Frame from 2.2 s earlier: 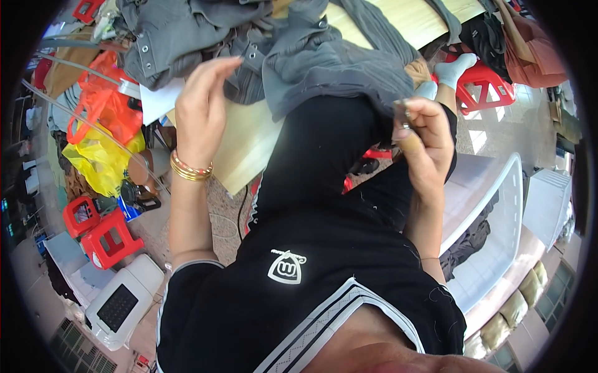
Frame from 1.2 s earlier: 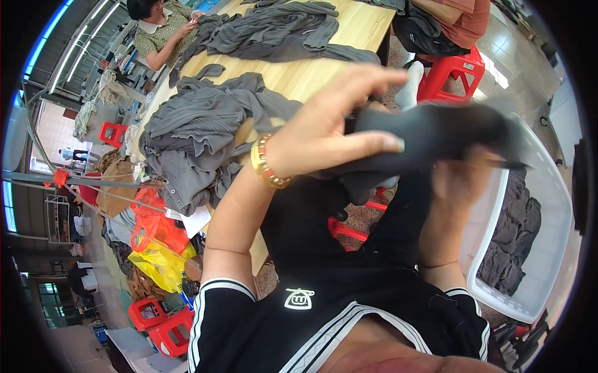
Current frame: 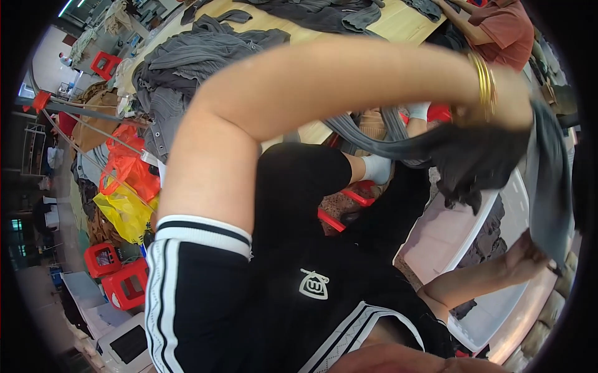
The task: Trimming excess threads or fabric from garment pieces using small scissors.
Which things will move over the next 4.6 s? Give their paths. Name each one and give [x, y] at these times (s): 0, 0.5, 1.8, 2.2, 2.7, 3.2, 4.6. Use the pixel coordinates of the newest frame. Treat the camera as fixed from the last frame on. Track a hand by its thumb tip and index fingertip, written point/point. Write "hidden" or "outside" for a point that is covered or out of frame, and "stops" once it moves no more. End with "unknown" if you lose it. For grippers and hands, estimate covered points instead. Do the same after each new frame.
small thread snips: [551, 267] [482, 194] [334, 134] [373, 107] [354, 71] hidden hidden
grey ribbed garment: [500, 154] [253, 4] [286, 51] [286, 51] [286, 51] hidden hidden
grey ribbed garment: [192, 65] [192, 65] [245, 107] [254, 94] [179, 52] [298, 122] [304, 131]
left hand: [523, 118]/[516, 118] outside [342, 212]/[348, 204] [228, 91]/[219, 82] [76, 43]/outside [209, 89]/[216, 83] [210, 130]/[219, 120]
right hand: [559, 244]/[562, 219] [467, 184]/[468, 167] [325, 145]/[317, 145] [358, 103]/[349, 96] [314, 86]/[326, 44] [428, 120]/[417, 116] [470, 141]/[464, 144]

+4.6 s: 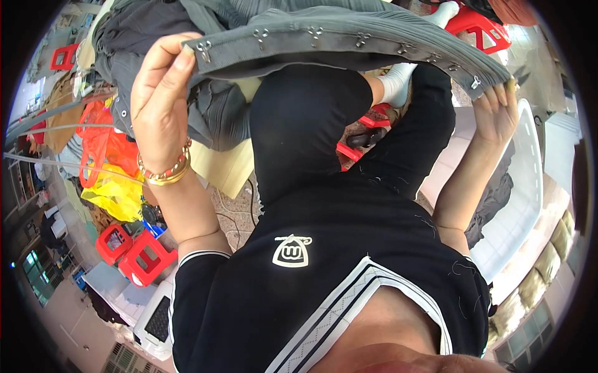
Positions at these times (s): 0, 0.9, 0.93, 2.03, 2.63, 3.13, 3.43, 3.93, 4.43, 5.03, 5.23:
small thread snips: hidden [405, 80] [404, 81] [378, 100] [381, 101] [379, 103] [379, 102] [328, 99] [302, 109] [319, 100] [317, 101]
grey ribbed garment: [327, 37] [287, 94] [287, 94] [287, 94] [287, 94] [287, 94] [286, 95] [275, 99] stops
left hand: [181, 56]/[194, 40] [251, 120]/[246, 108] [255, 120]/[250, 107] [267, 120]/[258, 107] [240, 105]/[238, 103] [266, 119]/[258, 109] [260, 118]/[258, 112] [252, 116]/[251, 111] [265, 120]/[255, 114] [267, 135]/[255, 128] [278, 159]/[260, 151]
right hand: [511, 81]/[506, 83] [391, 92]/[386, 73] [390, 93]/[384, 74] [357, 111]/[350, 83] [361, 111]/[353, 85] [359, 113]/[352, 88] [357, 112]/[350, 84] [330, 110]/[311, 84] [313, 122]/[298, 90] [324, 116]/[311, 76] [325, 117]/[309, 76]

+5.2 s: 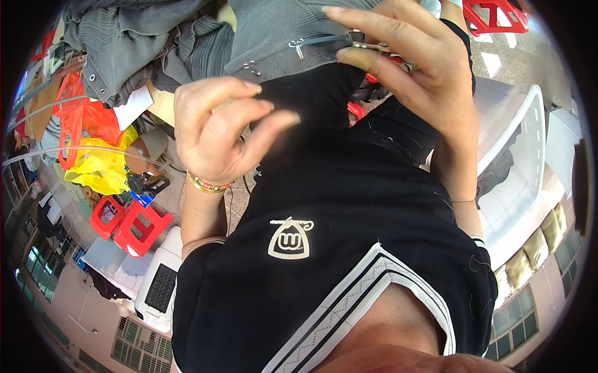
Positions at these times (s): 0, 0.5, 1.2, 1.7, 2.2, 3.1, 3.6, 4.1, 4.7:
small thread snips: [346, 39] [384, 38] [380, 40] [359, 47] [297, 61] [276, 65] [450, 38] [413, 55] [377, 46]
grey ribbed garment: [280, 33] [280, 33] [293, 31] [288, 35] [275, 32] [273, 34] [301, 15] stops
left hand: [284, 113]/[262, 102] [264, 58]/[254, 39] [252, 53]/[252, 45] [232, 64]/[240, 59] [238, 64]/[240, 58] [229, 67]/[230, 60] [291, 71]/[279, 48] [296, 65]/[306, 43] [295, 46]/[300, 38]
right hand: [353, 61]/[338, 6] [380, 61]/[372, 16] [375, 65]/[367, 18] [358, 73]/[340, 23] [313, 82]/[299, 32] [316, 86]/[294, 35] [442, 54]/[443, 23] [401, 67]/[407, 31] [373, 60]/[375, 20]

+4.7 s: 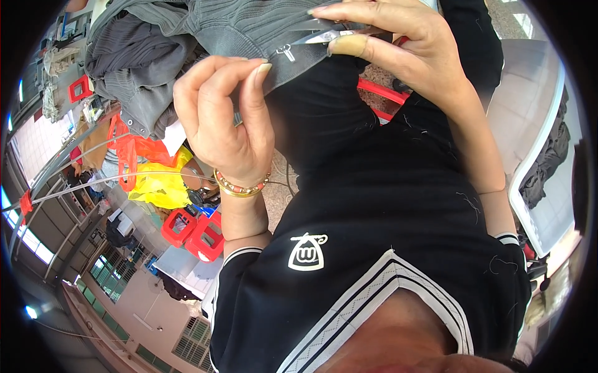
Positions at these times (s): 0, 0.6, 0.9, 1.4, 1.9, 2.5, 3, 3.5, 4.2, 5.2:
small thread snips: [338, 33] [321, 39] [325, 35] [320, 37] [376, 18] [345, 52] [336, 52] [292, 55] [333, 24] [407, 24]
grey ribbed garment: [266, 30] [264, 24] [260, 19] [265, 14] [284, 6] [284, 6] [261, 48] [252, 49] outside outside
left hand: [260, 65]/[256, 59] [262, 54]/[256, 50] [255, 52]/[250, 50] [257, 51]/[249, 48] [296, 58]/[286, 32] [236, 100]/[222, 82] [249, 81]/[234, 73] [238, 79]/[233, 74] [239, 126]/[234, 119] [277, 44]/[265, 25]
right hand: [342, 49]/[320, 8] [330, 52]/[312, 19] [340, 51]/[324, 16] [330, 48]/[316, 20] [368, 34]/[355, 3] [348, 78]/[325, 38] [349, 73]/[322, 37] [312, 81]/[281, 29] [337, 59]/[317, 12] [402, 42]/[397, 7]

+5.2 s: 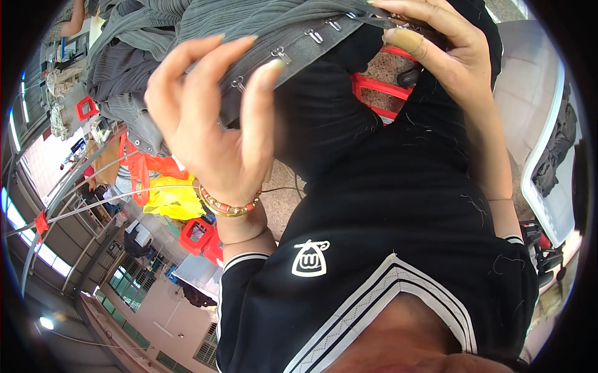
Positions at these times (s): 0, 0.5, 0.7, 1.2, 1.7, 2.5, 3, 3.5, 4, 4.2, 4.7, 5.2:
small thread snips: [391, 21] [389, 29] [390, 29] [387, 34] [344, 38] [313, 38] [313, 39] [307, 40] [306, 41] [303, 42] [335, 50] [316, 78]
grey ribbed garment: [266, 23] [266, 23] [266, 23] [291, 10] [285, 43] [262, 60] [259, 46] [258, 49] [259, 51] stops
left hand: [256, 65]/[241, 48] [284, 52]/[272, 33] [287, 53]/[277, 35] [284, 42]/[276, 34] [269, 26]/[274, 24] [257, 12]/[276, 18] [222, 25]/[251, 20] [218, 29]/[244, 22] [219, 29]/[243, 22] [218, 29]/[240, 22] [190, 73]/[194, 60] [207, 80]/[207, 72]
right hand: [388, 42]/[378, 4] [383, 48]/[370, 11] [382, 48]/[369, 12] [379, 53]/[365, 15] [347, 56]/[329, 18] [323, 54]/[303, 16] [322, 57]/[299, 20] [318, 55]/[292, 18] [316, 60]/[287, 24] [313, 56]/[287, 24] [340, 69]/[314, 40] [339, 94]/[295, 66]

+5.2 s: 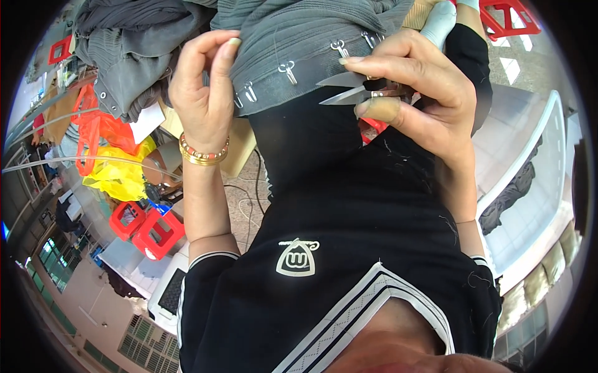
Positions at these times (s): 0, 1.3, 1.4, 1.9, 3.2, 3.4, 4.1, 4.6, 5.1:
small thread snips: [363, 90] [348, 59] [348, 59] [335, 63] [379, 49] [379, 49] [365, 47] [360, 42] [395, 45]
grey ribbed garment: [290, 48] [315, 43] [316, 43] [305, 49] [301, 13] [299, 5] [305, 9] [314, 5] [287, 29]
left hand: [227, 43]/[232, 34] [265, 43]/[270, 29] [264, 43]/[270, 29] [264, 41]/[267, 29] [295, 41]/[294, 38] [293, 34]/[291, 30] [299, 18]/[294, 16] [309, 12]/[307, 7] [250, 85]/[226, 69]
right hand: [373, 112]/[353, 70] [360, 89]/[340, 33] [359, 90]/[340, 33] [354, 86]/[328, 38] [378, 67]/[375, 24] [371, 63]/[370, 21] [368, 64]/[361, 24] [369, 56]/[363, 26] [381, 63]/[377, 20]

